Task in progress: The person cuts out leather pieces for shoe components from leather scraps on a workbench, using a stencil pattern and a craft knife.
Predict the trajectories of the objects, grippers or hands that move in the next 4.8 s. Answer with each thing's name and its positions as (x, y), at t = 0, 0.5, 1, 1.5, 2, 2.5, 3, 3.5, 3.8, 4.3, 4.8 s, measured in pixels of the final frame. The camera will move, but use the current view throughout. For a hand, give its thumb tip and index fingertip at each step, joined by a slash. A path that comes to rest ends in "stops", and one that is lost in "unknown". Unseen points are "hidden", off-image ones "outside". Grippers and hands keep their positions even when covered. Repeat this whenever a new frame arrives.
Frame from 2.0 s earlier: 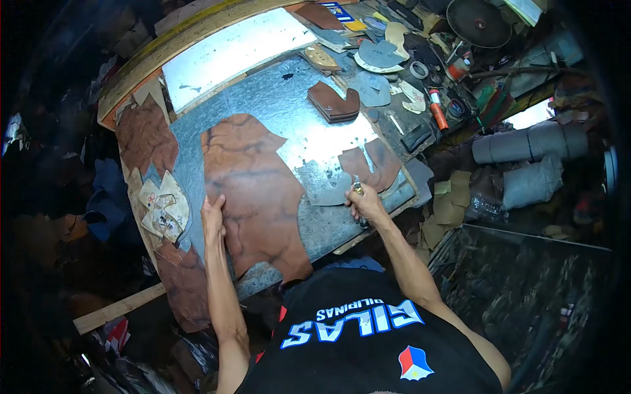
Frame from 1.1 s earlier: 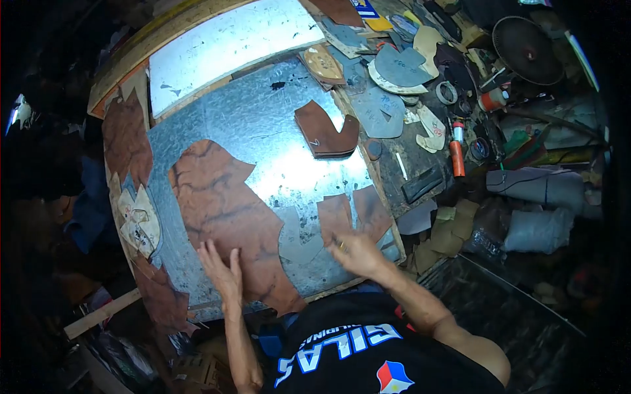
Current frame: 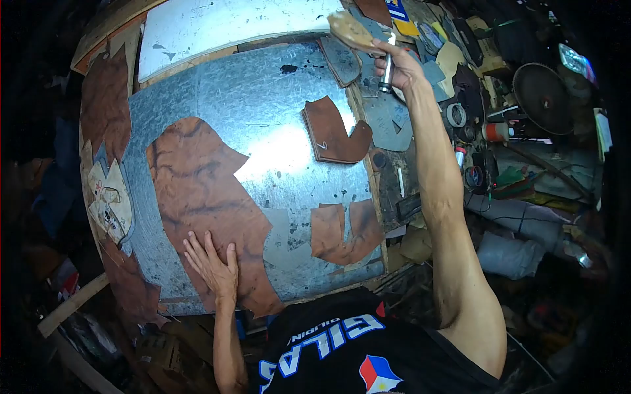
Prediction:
large brown leather hide: hidden hidden hidden (205, 208) (212, 222) (215, 238) (224, 237) (214, 209) (203, 202) (190, 194) (194, 194)
metal craft knife: (388, 65) (394, 59) (375, 89) (392, 90) (422, 169) (302, 272) (300, 263) (329, 260) (303, 247) (367, 179) (416, 107)
grey stencil pattern: (284, 236) (284, 236) (284, 236) (284, 236) (284, 236) (284, 236) (291, 239) (312, 236) (278, 235) (268, 222) (268, 222)
tan cardboard stencil: (351, 30) (359, 11) (340, 56) stops
stack of oval brown leather pieces: (350, 36) (356, 22) (339, 66) stops
right hand: (374, 41)/(375, 45) (385, 26)/(384, 31) (356, 68)/(359, 74) (375, 71)/(376, 72) (414, 138)/(408, 123) (293, 274)/(292, 248) (301, 267)/(293, 253) (327, 263)/(321, 247) (307, 255)/(299, 239) (358, 178)/(359, 170) (405, 106)/(410, 103)

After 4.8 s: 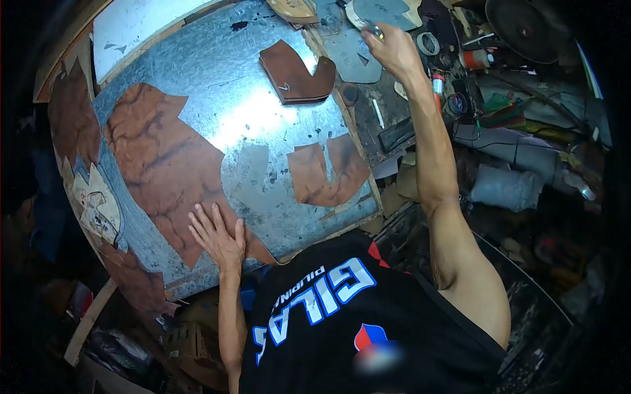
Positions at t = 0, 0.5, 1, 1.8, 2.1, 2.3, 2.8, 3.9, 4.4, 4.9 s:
metal craft knife: (376, 33) (389, 61) outside outside outside (251, 5) (286, 5) outside outside outside
tan cardboard stencil: (293, 7) (293, 7) outside outside outside (258, 15) (235, 43) stops
stack of oval brown leather pieces: (295, 16) (295, 16) (295, 16) (295, 16) (295, 16) (292, 11) outside (287, 6) (286, 7) (282, 11)
right hand: (364, 32)/(369, 30) (385, 64)/(391, 61) (291, 7)/outside outside outside (233, 26)/outside (277, 14)/(294, 4) (287, 3)/(305, 1) (286, 3)/(304, 1) (266, 7)/outside

